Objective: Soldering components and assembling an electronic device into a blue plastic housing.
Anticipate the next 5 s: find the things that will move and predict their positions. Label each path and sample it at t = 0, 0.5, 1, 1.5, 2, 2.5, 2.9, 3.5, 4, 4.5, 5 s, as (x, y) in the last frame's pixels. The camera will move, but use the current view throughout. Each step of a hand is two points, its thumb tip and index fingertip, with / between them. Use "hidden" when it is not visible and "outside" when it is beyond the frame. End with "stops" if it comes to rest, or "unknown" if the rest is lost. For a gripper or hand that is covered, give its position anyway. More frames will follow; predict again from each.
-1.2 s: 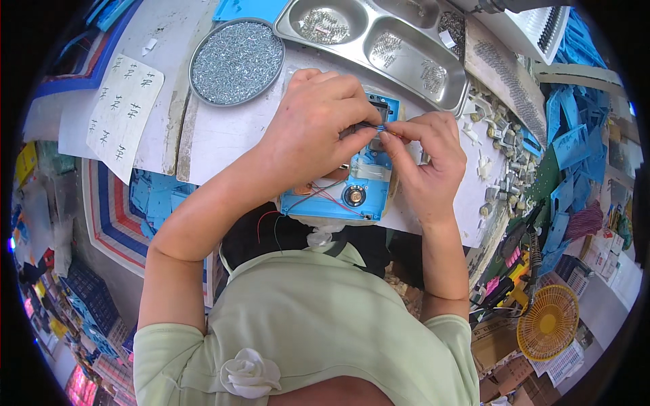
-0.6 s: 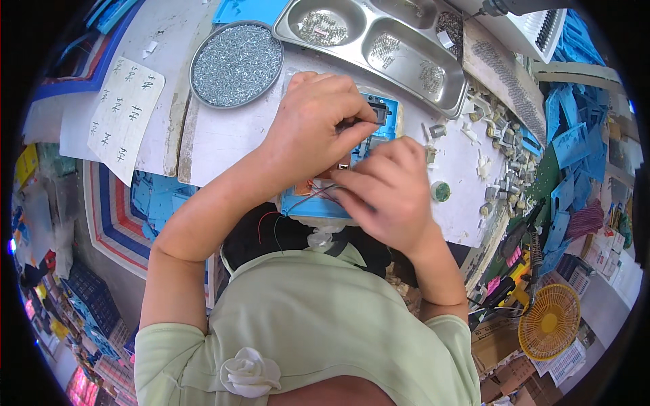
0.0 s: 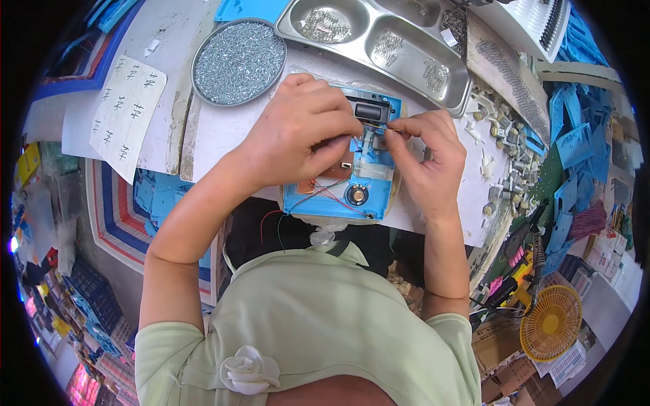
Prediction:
black soldering iron: (537, 278) (537, 278) (537, 278) (537, 278) (537, 278) (536, 283) (537, 299) (447, 205) (441, 201) (451, 205) (466, 202)
thin yellow wire: (374, 126) (357, 121) (375, 137) (378, 140) (372, 147) hidden hidden hidden hidden hidden hidden
left hand: (342, 139)/(354, 133) (319, 122)/(315, 110) (361, 141)/(369, 129) (361, 143)/(370, 136) (354, 149)/(364, 144) (361, 153)/(371, 148) (355, 152)/(365, 146) (357, 155)/(369, 148) stops
right hand: (389, 136)/(394, 129) (388, 139)/(392, 135) (377, 143)/(386, 139) (388, 197)/(403, 175) (513, 257)/(517, 251) (542, 288)/(542, 275) (535, 321)/(534, 308) (408, 220)/(431, 209) (403, 218)/(426, 208) (412, 224)/(438, 215) (419, 223)/(445, 216)

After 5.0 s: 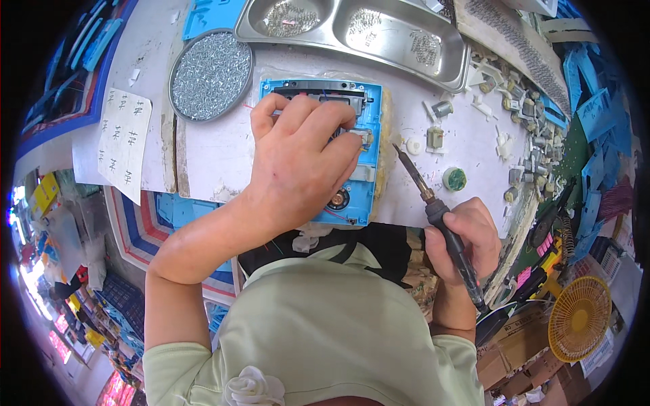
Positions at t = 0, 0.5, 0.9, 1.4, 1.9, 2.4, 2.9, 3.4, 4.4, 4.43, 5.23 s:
black soldering iron: (439, 215) (449, 199) (434, 188) (426, 188) (420, 188) (420, 188) (395, 196) (319, 192) (321, 106) (317, 109) (212, 193)
thin red wire: (253, 111) (253, 111) (253, 111) (253, 111) (253, 111) (253, 111) (291, 119) (287, 116) (331, 126) (330, 127) (322, 117)
thin yellow wire: hidden (361, 139) (364, 136) (366, 136) (365, 137) (365, 135) (335, 134) (335, 134) hidden hidden hidden
left hand: (344, 152)/(355, 143) (334, 152)/(355, 139) (342, 147)/(357, 133) (344, 146)/(358, 132) (343, 147)/(356, 134) (343, 147)/(356, 134) (271, 136)/(277, 122) (272, 123)/(263, 117) (321, 134)/(319, 127) (321, 134)/(318, 127) (315, 124)/(304, 123)
right hand: (423, 221)/(450, 213) (422, 217)/(449, 206) (416, 208)/(442, 195) (410, 209)/(433, 196) (408, 205)/(427, 192) (413, 206)/(435, 194) (428, 203)/(455, 189) (417, 195)/(449, 181) (348, 131)/(353, 83) (347, 135)/(355, 89) (381, 197)/(392, 176)

